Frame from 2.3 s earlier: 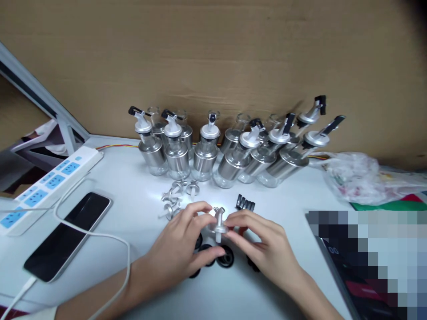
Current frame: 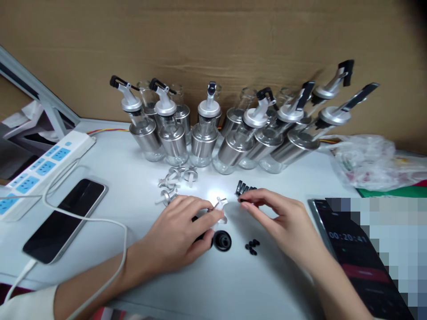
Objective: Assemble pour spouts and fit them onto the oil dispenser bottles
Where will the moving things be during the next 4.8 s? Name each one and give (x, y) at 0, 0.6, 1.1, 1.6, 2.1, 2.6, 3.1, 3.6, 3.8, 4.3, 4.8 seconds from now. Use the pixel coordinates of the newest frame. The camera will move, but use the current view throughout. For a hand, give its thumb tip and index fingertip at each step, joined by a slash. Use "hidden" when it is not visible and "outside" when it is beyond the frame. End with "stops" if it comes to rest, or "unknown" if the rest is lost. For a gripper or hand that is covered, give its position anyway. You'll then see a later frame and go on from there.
silver pour spout body: (220, 212) (222, 211) (226, 212) (229, 214) (231, 218) (227, 212) (227, 214) (227, 220) (226, 223) (227, 220) (230, 225)
small black spout tip: (240, 200) (233, 203) (238, 204) (242, 210) (242, 214) (239, 207) (237, 204) (238, 204) (235, 205) (236, 205) (240, 210)
left hand: (208, 227)/(222, 218) (212, 229)/(224, 220) (208, 228)/(228, 217) (205, 228)/(230, 224) (208, 232)/(232, 229) (205, 226)/(228, 219) (213, 229)/(227, 213) (217, 230)/(221, 212) (221, 240)/(223, 215) (220, 237)/(225, 218) (222, 242)/(229, 223)
right hand: (244, 203)/(240, 203) (235, 206)/(233, 205) (239, 205)/(234, 199) (241, 208)/(220, 205) (241, 209)/(226, 214) (239, 198)/(232, 205) (237, 206)/(236, 206) (236, 204)/(235, 206) (234, 206)/(231, 206) (237, 206)/(232, 208) (240, 207)/(234, 220)

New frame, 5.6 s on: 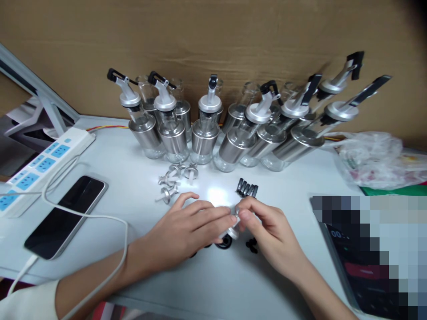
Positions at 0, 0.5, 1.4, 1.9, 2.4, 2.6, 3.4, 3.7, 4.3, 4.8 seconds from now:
silver pour spout body: (233, 228) (240, 208) (245, 222) (259, 213) (262, 200) (253, 196) (237, 212) (237, 218) (235, 232) (233, 237)
black round ribbed stopper: (207, 240) (207, 240) (217, 232) (224, 228) (226, 230) (226, 230) (221, 231) (220, 228) (224, 245) (225, 251)
left hand: (220, 235)/(233, 221) (218, 248)/(222, 227) (225, 249)/(213, 238) (211, 226)/(219, 227) (205, 221)/(220, 222) (210, 225)/(217, 226) (204, 231)/(209, 234) (206, 228)/(209, 231) (211, 243)/(236, 226) (216, 248)/(231, 235)
right hand: (237, 206)/(240, 226) (251, 193)/(244, 209) (250, 200)/(236, 216) (261, 192)/(248, 206) (260, 194)/(262, 211) (263, 187)/(259, 211) (245, 198)/(244, 214) (246, 202)/(246, 219) (236, 210)/(241, 230) (228, 215)/(236, 237)

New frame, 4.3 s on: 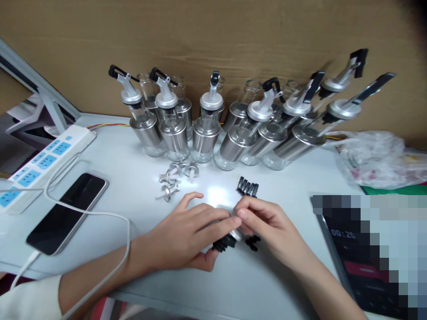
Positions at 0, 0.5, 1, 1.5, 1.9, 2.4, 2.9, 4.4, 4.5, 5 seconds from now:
silver pour spout body: (235, 229) (234, 234) (230, 233) (229, 238) (220, 214) (217, 211) (216, 209) (213, 222) (212, 224) (215, 215)
black round ribbed stopper: (225, 242) (226, 248) (222, 246) (222, 252) (215, 224) (217, 221) (217, 220) (214, 235) (214, 237) (219, 229)
left hand: (211, 240)/(236, 223) (216, 245)/(232, 232) (212, 243)/(232, 235) (211, 246)/(232, 238) (209, 229)/(224, 211) (214, 228)/(218, 208) (212, 226)/(207, 222) (204, 243)/(203, 236) (204, 243)/(202, 237) (209, 232)/(207, 225)
right hand: (236, 207)/(241, 228) (229, 212)/(236, 234) (226, 213)/(235, 236) (225, 218)/(234, 239) (223, 216)/(217, 210) (224, 228)/(216, 214) (223, 230)/(216, 208) (223, 246)/(211, 227) (225, 246)/(212, 229) (230, 235)/(220, 219)

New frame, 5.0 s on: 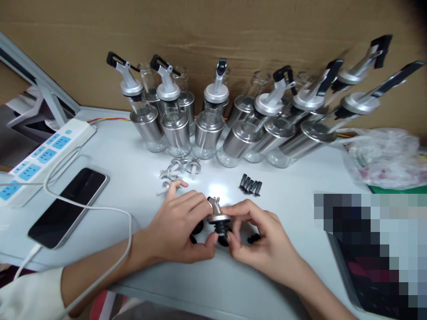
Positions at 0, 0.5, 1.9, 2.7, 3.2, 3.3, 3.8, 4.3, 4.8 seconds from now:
small black spout tip: (209, 199) (220, 191) (219, 194) (227, 198) (230, 201) (229, 201) (230, 200) (226, 198) hidden
black round ribbed stopper: (221, 227) (222, 222) (203, 219) (207, 222) (208, 223) (208, 223) (210, 224) (215, 226) (210, 220)
black flip lever: (243, 180) (243, 180) (235, 211) (234, 210) (235, 210) (235, 212) (234, 212) (231, 210) (230, 212)
left hand: (211, 230)/(208, 223) (218, 228)/(219, 210) (200, 225)/(212, 209) (204, 227)/(219, 217) (203, 226)/(219, 217) (203, 226)/(219, 216) (203, 225)/(220, 218) (209, 227)/(222, 218) (201, 221)/(223, 213)
right hand: (232, 233)/(223, 217) (228, 227)/(234, 220) (242, 210)/(240, 205) (238, 204)/(232, 199) (236, 206)/(231, 202) (236, 207)/(230, 202) (233, 219)/(230, 200) (229, 219)/(226, 198) (232, 208)/(228, 200)

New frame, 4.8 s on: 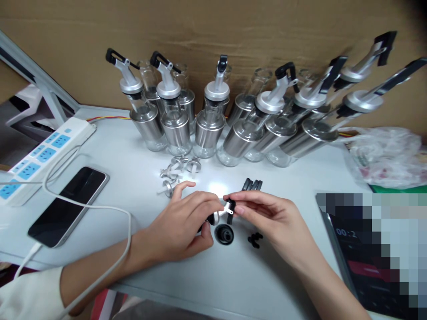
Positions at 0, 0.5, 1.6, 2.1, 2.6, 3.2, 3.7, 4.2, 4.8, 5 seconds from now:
silver pour spout body: (222, 213) (220, 216) (224, 227) (214, 228) (213, 228) (212, 233) (214, 235) (214, 234) (212, 232) (212, 231)
black flip lever: (231, 211) (229, 211) (229, 224) (228, 230) (227, 227) (224, 230) (223, 237) (225, 234) (225, 229) (225, 228)
left hand: (202, 220)/(223, 212) (200, 226)/(223, 218) (224, 235)/(217, 231) (231, 248)/(221, 223) (231, 260)/(212, 223) (234, 264)/(208, 229) (235, 265)/(210, 233) (231, 253)/(209, 232) (227, 241)/(210, 227) (229, 244)/(212, 227)
right hand: (232, 207)/(229, 199) (231, 211)/(230, 202) (228, 215)/(224, 216) (227, 225)/(221, 217) (227, 225)/(225, 216) (223, 224)/(223, 220) (222, 230)/(225, 226) (222, 225)/(223, 224) (226, 223)/(212, 218) (222, 227)/(212, 218)

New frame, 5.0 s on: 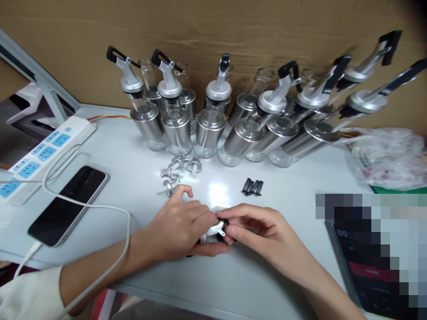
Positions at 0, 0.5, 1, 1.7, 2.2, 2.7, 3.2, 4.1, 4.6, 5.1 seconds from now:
silver pour spout body: (213, 231) (213, 231) (213, 231) (214, 232) (212, 231) (211, 229) (211, 233) (214, 246) (214, 271) (230, 260)
small black spout tip: hidden hidden hidden hidden (221, 219) (223, 217) (224, 220) (228, 235) hidden hidden
black flip lever: (225, 228) (227, 227) (228, 231) (226, 230) (227, 224) (230, 232) (225, 236) (233, 251) (235, 264) (260, 261)
left hand: (230, 244)/(213, 227) (230, 243)/(211, 228) (231, 244)/(210, 226) (233, 249)/(211, 227) (235, 252)/(211, 229) (233, 252)/(209, 226) (235, 264)/(209, 229) (217, 246)/(210, 247) (223, 276)/(213, 265) (222, 319)/(227, 239)
right hand: (223, 228)/(213, 218) (222, 227)/(217, 221) (223, 225)/(219, 222) (223, 224)/(221, 219) (223, 234)/(216, 216) (226, 229)/(224, 220) (222, 239)/(226, 225) (234, 271)/(226, 236) (245, 308)/(232, 251) (283, 305)/(257, 248)

